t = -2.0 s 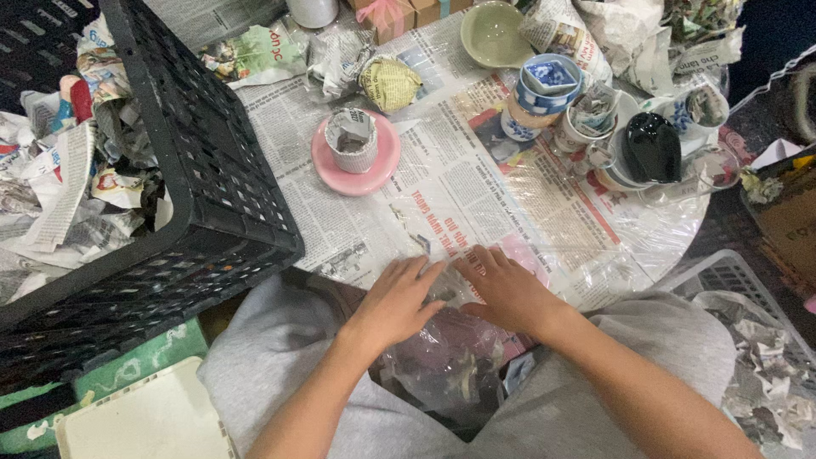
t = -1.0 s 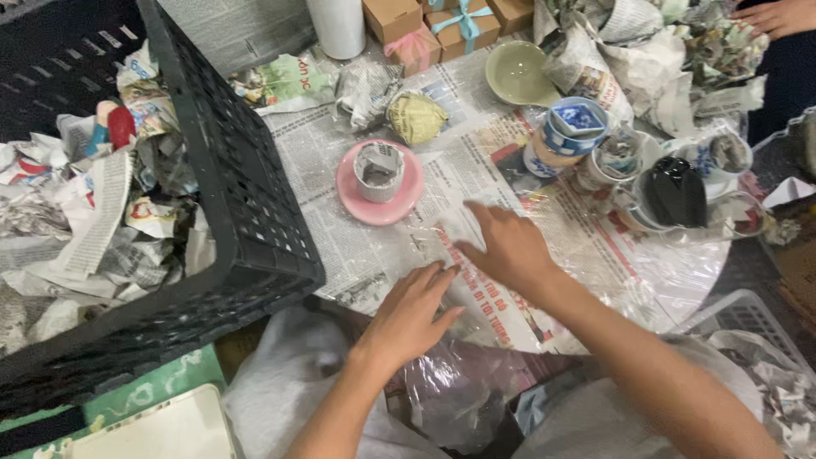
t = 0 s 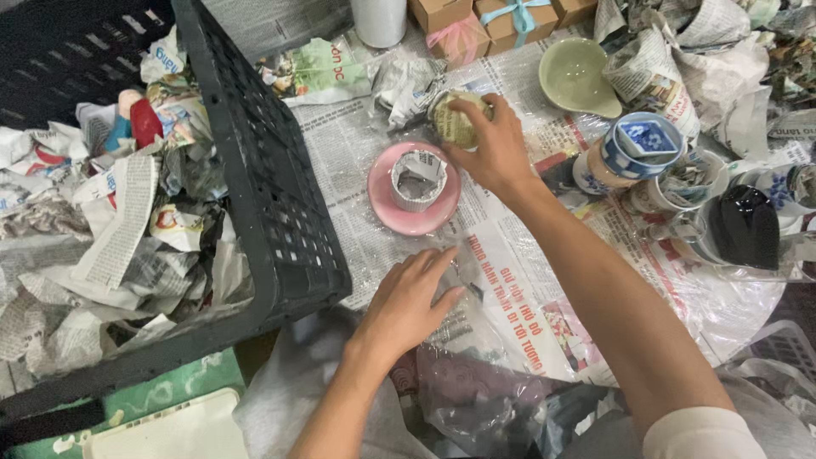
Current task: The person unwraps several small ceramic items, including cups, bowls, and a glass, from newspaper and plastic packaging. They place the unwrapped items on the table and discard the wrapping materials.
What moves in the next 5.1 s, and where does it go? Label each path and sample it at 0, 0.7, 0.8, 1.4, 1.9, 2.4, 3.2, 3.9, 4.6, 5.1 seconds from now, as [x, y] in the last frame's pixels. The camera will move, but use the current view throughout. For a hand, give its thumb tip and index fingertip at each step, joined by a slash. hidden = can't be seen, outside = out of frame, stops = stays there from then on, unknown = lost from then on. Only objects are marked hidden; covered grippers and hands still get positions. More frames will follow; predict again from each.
colorful printed newspaper wrapper: [456, 119] [529, 290] [519, 306] [513, 322] [511, 319] [508, 308] [499, 310] [491, 297] [482, 285] [490, 297]
left hand: [459, 291]/[451, 247] [500, 308]/[489, 261] [505, 307]/[509, 274] [503, 300]/[518, 289] [479, 280]/[513, 286] [495, 308]/[499, 271] [483, 332]/[494, 269] [459, 319]/[468, 273] [458, 277]/[474, 261] [472, 285]/[484, 247]
right hand: [447, 148]/[454, 100] [530, 302]/[511, 273] [522, 322]/[506, 286] [530, 326]/[533, 308] [546, 316]/[542, 302] [510, 364]/[508, 349] [505, 384]/[500, 330] [514, 341]/[530, 321] [525, 304]/[539, 292] [518, 321]/[525, 305]

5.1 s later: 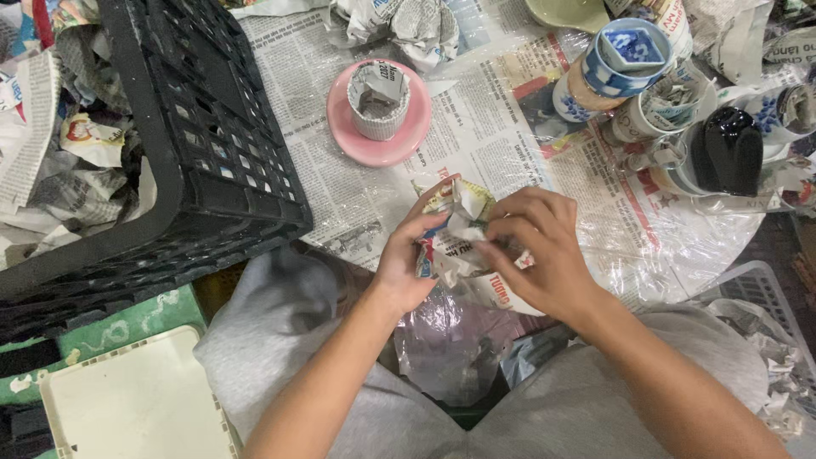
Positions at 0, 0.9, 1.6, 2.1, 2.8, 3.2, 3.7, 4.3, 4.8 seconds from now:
colorful printed newspaper wrapper: [456, 226] [459, 236] [462, 237] [485, 250] [503, 308] [476, 317] [486, 309] [485, 267] [479, 241]
small pale green ceramic dish: hidden [485, 211] hidden hidden [748, 152] hidden hidden hidden [748, 146]
left hand: [440, 216]/[454, 178] [430, 230]/[447, 194] [422, 207]/[446, 195] [461, 217]/[466, 198] [494, 277]/[484, 228] [503, 283]/[497, 244] [489, 276]/[484, 250] [464, 222]/[458, 228] [458, 210]/[448, 196]
right hand: [485, 249]/[491, 232] [507, 212]/[508, 185] [494, 263]/[484, 243] [528, 234]/[521, 225] [779, 150]/[764, 146] [734, 150]/[720, 151] [724, 162]/[724, 156] [705, 162]/[704, 163] [494, 241]/[486, 224]

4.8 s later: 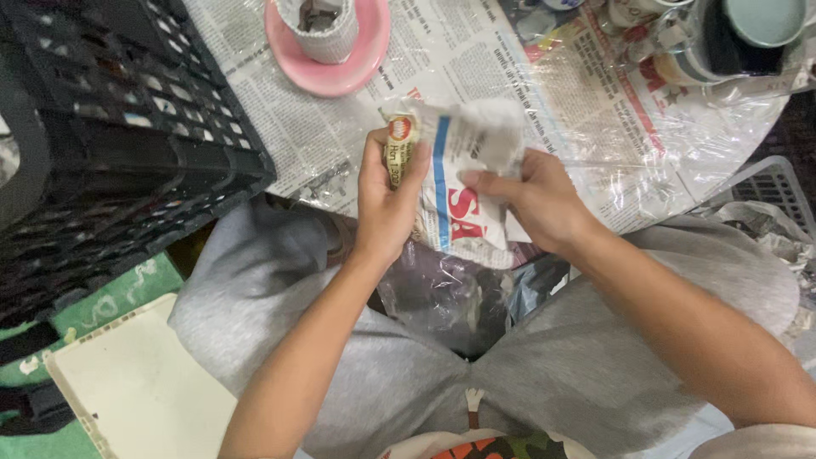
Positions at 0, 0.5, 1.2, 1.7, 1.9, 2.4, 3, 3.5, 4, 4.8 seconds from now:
colorful printed newspaper wrapper: [455, 179] [490, 196] [489, 217] [462, 180] [468, 193] [483, 194] [763, 236] hidden hidden hidden
black-and-white newspaper wrapper: [319, 26] [319, 26] [319, 26] [319, 26] [319, 26] [319, 26] [319, 26] [319, 26] [319, 26] [362, 14]
left hand: [425, 145]/[414, 130] [424, 181]/[438, 172] [472, 221]/[489, 216] [451, 185]/[463, 175] [454, 196]/[465, 178] [467, 208]/[478, 183] [525, 226]/[535, 188] [553, 242]/[565, 207] [505, 207]/[521, 170] [387, 132]/[333, 81]
right hand: [471, 176]/[463, 158] [531, 173]/[518, 172] [515, 204]/[485, 172] [486, 196]/[485, 168] [503, 186]/[493, 154] [488, 204]/[480, 169] [785, 249]/[795, 233] [660, 205]/[660, 210] [736, 164]/[742, 141] [361, 69]/[359, 35]

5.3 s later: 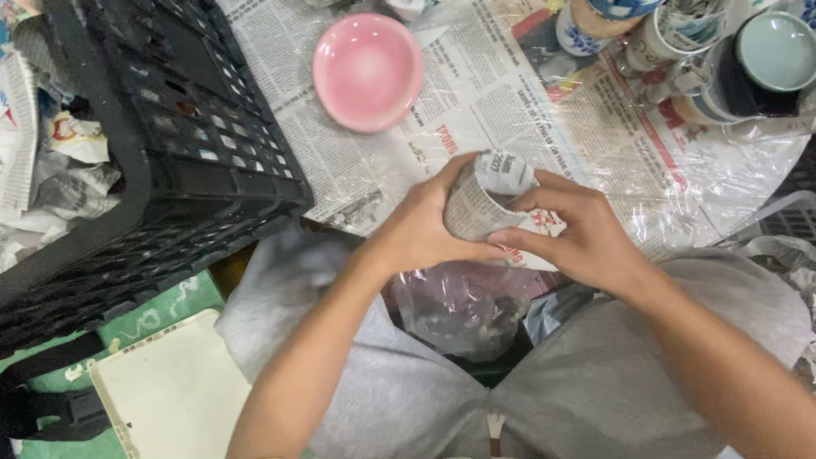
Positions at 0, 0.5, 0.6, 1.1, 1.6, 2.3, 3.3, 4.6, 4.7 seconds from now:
black-and-white newspaper wrapper: [488, 198] [507, 242] [504, 244] [494, 250] [500, 249] [496, 235] stops
left hand: [498, 258]/[486, 155] [521, 279]/[528, 197] [518, 283]/[526, 201] [516, 294]/[522, 205] [519, 306]/[521, 206] [520, 284]/[511, 196] [503, 275]/[517, 199] [497, 271]/[507, 190] [494, 270]/[505, 191]
right hand: [501, 243]/[510, 219] [540, 251]/[551, 228] [540, 251]/[550, 231] [532, 246]/[534, 226] [567, 194]/[560, 186] [564, 214]/[564, 199] [533, 259]/[519, 248] [533, 251]/[528, 228] [530, 254]/[523, 229]

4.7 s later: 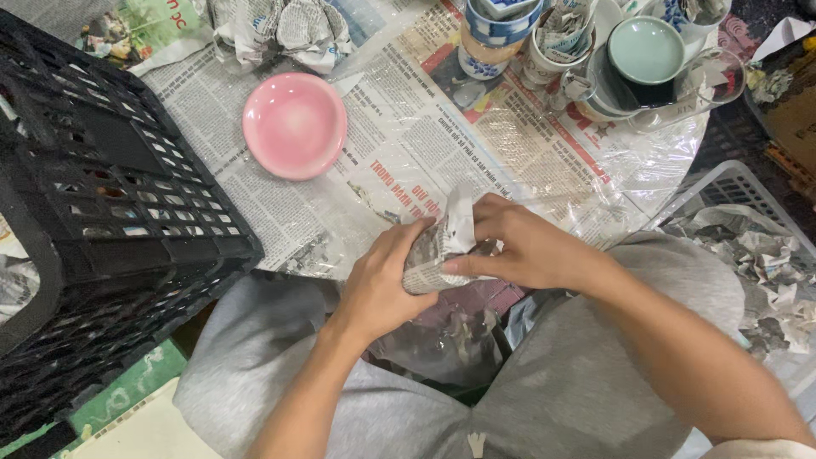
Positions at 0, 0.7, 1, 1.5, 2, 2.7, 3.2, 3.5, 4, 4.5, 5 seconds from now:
black-and-white newspaper wrapper: [437, 252] [432, 249] [439, 243] [439, 243] [439, 231] [447, 210] [455, 230] [455, 245] [449, 232] [454, 217] [438, 167]
left hand: [434, 293]/[426, 218] [441, 286]/[421, 210] [444, 285]/[423, 210] [450, 297]/[426, 211] [447, 288]/[416, 208] [448, 265]/[419, 205] [449, 286]/[431, 208] [442, 299]/[439, 215] [420, 242]/[411, 202] [397, 220]/[403, 220] [373, 211]/[377, 215]
right hand: [452, 273]/[446, 250] [459, 282]/[460, 245] [465, 280]/[480, 239] [467, 284]/[450, 249] [459, 254]/[458, 235] [530, 162]/[568, 122] [501, 211]/[496, 192] [501, 263]/[482, 249] [490, 258]/[491, 267] [483, 241]/[478, 233] [508, 195]/[496, 189]

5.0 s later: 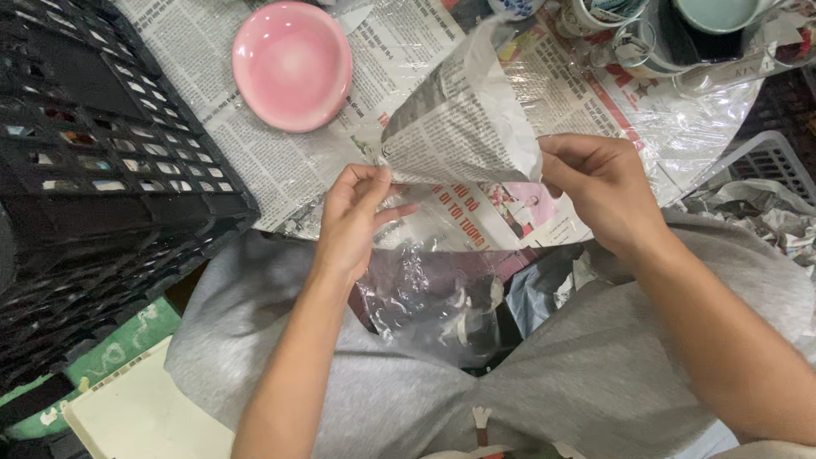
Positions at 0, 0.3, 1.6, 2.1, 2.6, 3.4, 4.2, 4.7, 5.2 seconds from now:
black-and-white newspaper wrapper: [462, 125] [441, 150] [437, 257] [438, 209] [463, 215] [431, 217] [423, 212] [457, 257] [413, 230]
clear drinking glass with red star: hidden [557, 118] [614, 108] [627, 124] stops
left hand: [384, 172]/[388, 177] [363, 170]/[364, 174] [398, 187]/[381, 189] [395, 175]/[382, 178] [423, 249]/[422, 191] [399, 217]/[398, 188] [362, 214]/[352, 164] [430, 272]/[455, 259] [410, 228]/[422, 206]
right hand: [539, 162]/[525, 154] [572, 129]/[563, 126] [584, 143]/[620, 94] [474, 226]/[476, 162] [493, 206]/[490, 167] [482, 173]/[484, 151] [477, 191]/[465, 154] [470, 220]/[459, 199] [446, 280]/[424, 261]

